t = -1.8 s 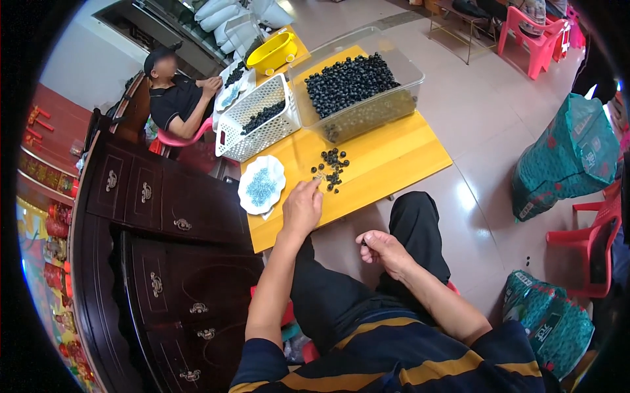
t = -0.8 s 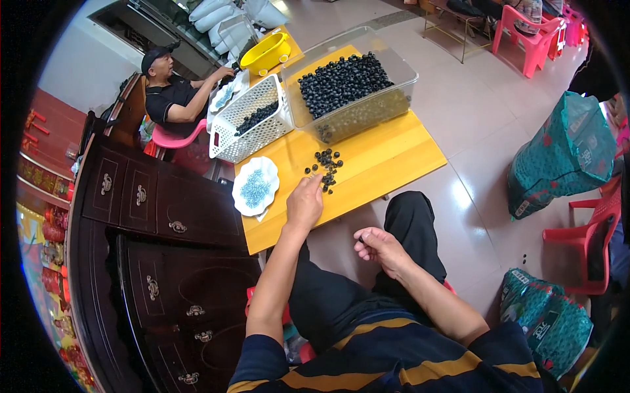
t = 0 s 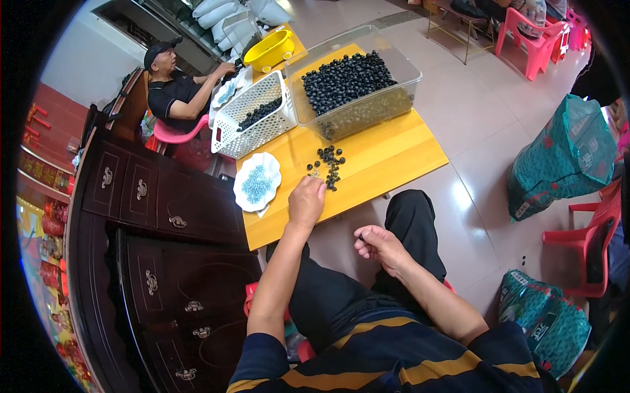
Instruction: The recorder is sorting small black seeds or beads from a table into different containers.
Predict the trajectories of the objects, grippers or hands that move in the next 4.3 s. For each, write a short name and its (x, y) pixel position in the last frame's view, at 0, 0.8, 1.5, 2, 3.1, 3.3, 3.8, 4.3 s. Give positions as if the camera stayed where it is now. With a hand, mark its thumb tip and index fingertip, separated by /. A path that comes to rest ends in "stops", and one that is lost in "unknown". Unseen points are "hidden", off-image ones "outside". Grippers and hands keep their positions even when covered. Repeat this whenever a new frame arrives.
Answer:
left hand: (324, 186)/(322, 183) (342, 239)/(341, 234) (353, 241)/(352, 235) (355, 248)/(354, 241) (337, 191)/(333, 186) (333, 196)/(332, 193) (344, 239)/(346, 227) (350, 245)/(349, 239)

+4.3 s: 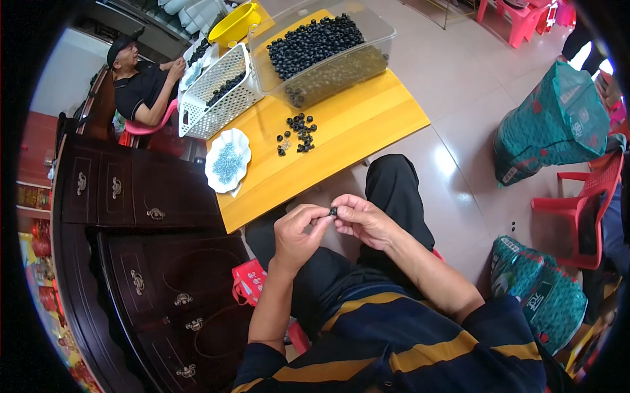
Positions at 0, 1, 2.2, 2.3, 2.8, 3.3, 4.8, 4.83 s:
round black bead: (334, 211) (332, 213) (332, 228) (332, 230) (333, 226) (333, 222) hidden hidden
left hand: (327, 218)/(326, 212) (327, 219)/(326, 213) (336, 236)/(334, 226) (336, 237)/(334, 227) (337, 235)/(336, 222) (336, 230)/(334, 219) (289, 154)/(280, 156) (288, 154)/(280, 156)
right hand: (341, 208)/(335, 205) (339, 210)/(335, 208) (339, 227)/(339, 216) (339, 229)/(339, 218) (340, 224)/(343, 218) (337, 221)/(344, 217) (338, 214)/(339, 218) (338, 214)/(338, 218)

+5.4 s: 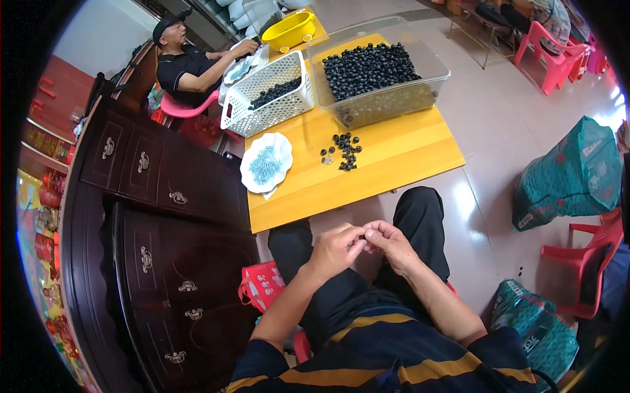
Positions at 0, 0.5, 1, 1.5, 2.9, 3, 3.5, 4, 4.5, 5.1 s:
left hand: (362, 241)/(364, 232) (361, 238)/(367, 229) (360, 237)/(363, 223) (358, 242)/(362, 225) (312, 176)/(312, 169) (313, 174)/(313, 167) (328, 169)/(331, 161) (337, 184)/(336, 176) (354, 185)/(351, 183) (302, 150)/(300, 150)

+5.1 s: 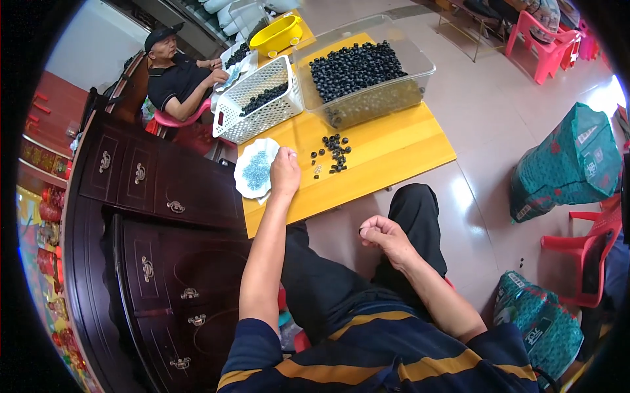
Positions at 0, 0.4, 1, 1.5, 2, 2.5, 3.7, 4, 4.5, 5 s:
round black bead: (360, 232) (361, 232) (363, 233) (374, 236) (376, 244) (364, 245) (354, 257) (361, 247) (359, 238) (360, 232)
left hand: (294, 153)/(292, 154) (291, 155)/(293, 156) (237, 161)/(240, 159) (235, 160)/(239, 159) (236, 155)/(241, 154) (235, 216)/(235, 214) (352, 258)/(351, 249) (323, 196)/(321, 187) (335, 175)/(331, 168) (341, 222)/(339, 217)
right hand: (364, 231)/(364, 230) (364, 233)/(365, 232) (367, 233)/(367, 231) (378, 234)/(378, 234) (379, 241)/(378, 242) (369, 242)/(367, 240) (360, 256)/(353, 252) (368, 246)/(360, 241) (367, 237)/(359, 232) (367, 232)/(361, 227)

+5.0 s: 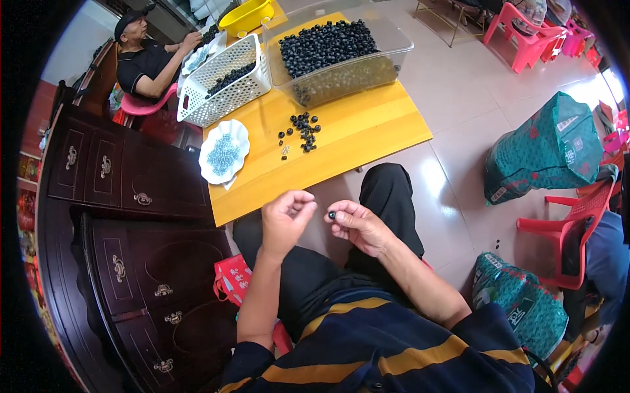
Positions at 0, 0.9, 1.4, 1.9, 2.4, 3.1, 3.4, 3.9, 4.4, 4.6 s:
round black bead: (332, 215) (329, 224) (326, 236) (325, 243) (317, 228) hidden hidden hidden hidden hidden
left hand: (311, 205)/(309, 200) (326, 230)/(322, 223) (327, 248)/(328, 230) (332, 253)/(327, 242) (322, 236)/(319, 225) (203, 107)/(205, 110) (201, 129)/(203, 134) (219, 123)/(215, 127) stops
right hand: (339, 214)/(333, 210) (334, 222)/(332, 218) (332, 232)/(333, 228) (329, 242)/(336, 233) (329, 232)/(331, 232) (342, 217)/(342, 221) (342, 218)/(343, 222) (349, 216)/(350, 219) stops

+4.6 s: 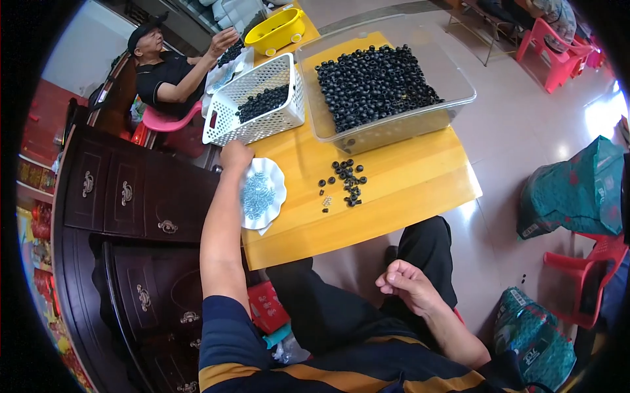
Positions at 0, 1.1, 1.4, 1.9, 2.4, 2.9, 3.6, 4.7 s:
round black bead: (322, 183) (317, 177) hidden hidden hidden (369, 273) hidden (375, 287)
left hand: (248, 150)/(244, 150) (318, 177)/(314, 172) (330, 216)/(334, 213) (352, 273)/(359, 269) (353, 266)/(355, 268) (358, 272)/(363, 268) (367, 280)/(367, 275) (326, 198)/(324, 191)
right hand: (391, 274)/(391, 276) (381, 273)/(381, 276) (379, 272)/(378, 275) (358, 272)/(359, 267) (361, 269)/(360, 266) (370, 269)/(365, 266) (375, 273)/(371, 272) (382, 279)/(373, 275)

